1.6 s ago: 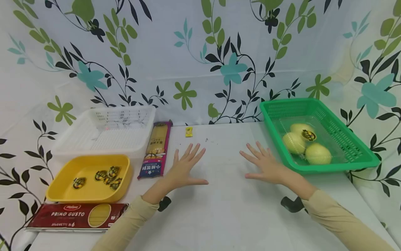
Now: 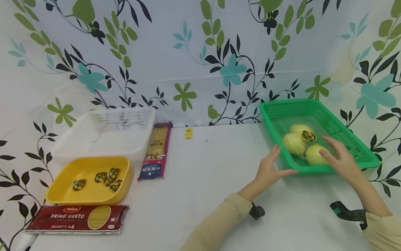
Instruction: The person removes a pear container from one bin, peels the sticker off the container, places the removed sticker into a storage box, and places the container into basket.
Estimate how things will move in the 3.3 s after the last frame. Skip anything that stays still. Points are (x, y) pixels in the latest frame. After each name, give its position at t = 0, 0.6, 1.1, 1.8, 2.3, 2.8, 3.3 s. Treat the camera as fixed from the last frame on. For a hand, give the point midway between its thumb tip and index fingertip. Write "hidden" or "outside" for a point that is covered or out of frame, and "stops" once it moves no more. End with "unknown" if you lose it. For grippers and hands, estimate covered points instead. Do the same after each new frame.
clear plastic container of pears: (308, 143) (308, 143) (308, 143) (307, 142) (305, 139) (307, 136) (308, 133)
round black and yellow sticker with white backing: (308, 135) (308, 135) (308, 135) (307, 134) (305, 132) (306, 127) (307, 124)
left hand: (285, 158) (294, 159) stops
right hand: (317, 142) (330, 134) unknown

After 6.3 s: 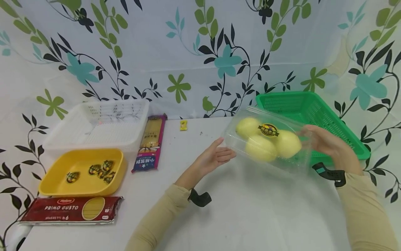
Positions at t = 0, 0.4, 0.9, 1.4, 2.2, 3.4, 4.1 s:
clear plastic container of pears: (268, 140) (251, 138) (228, 142) (217, 153) (212, 169) (214, 175) (214, 177)
round black and yellow sticker with white backing: (268, 130) (251, 129) (228, 134) (218, 146) (212, 162) (214, 168) (214, 169)
left hand: (223, 143) (210, 149) (191, 158) (183, 172) (182, 192) (184, 199) (182, 200)
right hand: (295, 128) (282, 127) (257, 132) (246, 144) (239, 153) (242, 156) (222, 143)

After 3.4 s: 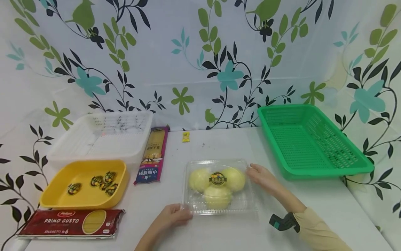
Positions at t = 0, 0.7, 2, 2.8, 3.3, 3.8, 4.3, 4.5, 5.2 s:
round black and yellow sticker with white backing: (217, 178) (218, 179) (214, 179) (215, 177) (217, 176) (221, 177) (223, 176) (225, 174) (230, 176)
right hand: (245, 167) (227, 153) (208, 183) (211, 180) (213, 177) (219, 175) (226, 173) (229, 173) (235, 174)

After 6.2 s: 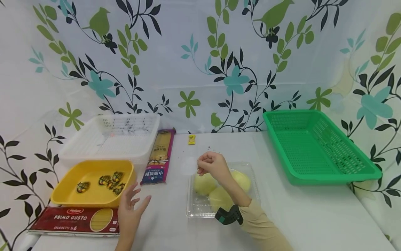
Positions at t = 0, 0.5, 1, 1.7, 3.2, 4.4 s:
round black and yellow sticker with white backing: (189, 167) (145, 162) (121, 172) (119, 176) (120, 192) (119, 192)
left hand: (141, 189) (101, 196) (92, 206) (89, 205) (93, 203) (136, 170)
right hand: (195, 163) (153, 159) (129, 168) (124, 174) (118, 181) (190, 167)

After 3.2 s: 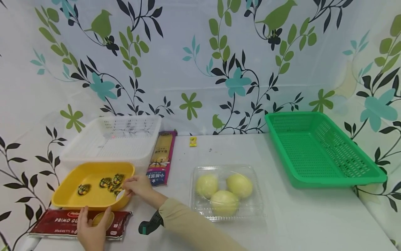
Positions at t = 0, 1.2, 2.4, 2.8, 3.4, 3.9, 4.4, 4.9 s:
clear plastic container of pears: (224, 192) (224, 192) (224, 192) (224, 192) (224, 192) (224, 192) (222, 184) (203, 163)
left hand: (94, 206) (138, 173) (181, 182) (185, 185) (186, 188) (189, 190) (185, 187) (165, 163)
right hand: (120, 184) (192, 170) (259, 192) (259, 190) (257, 191) (256, 191) (254, 185) (234, 168)

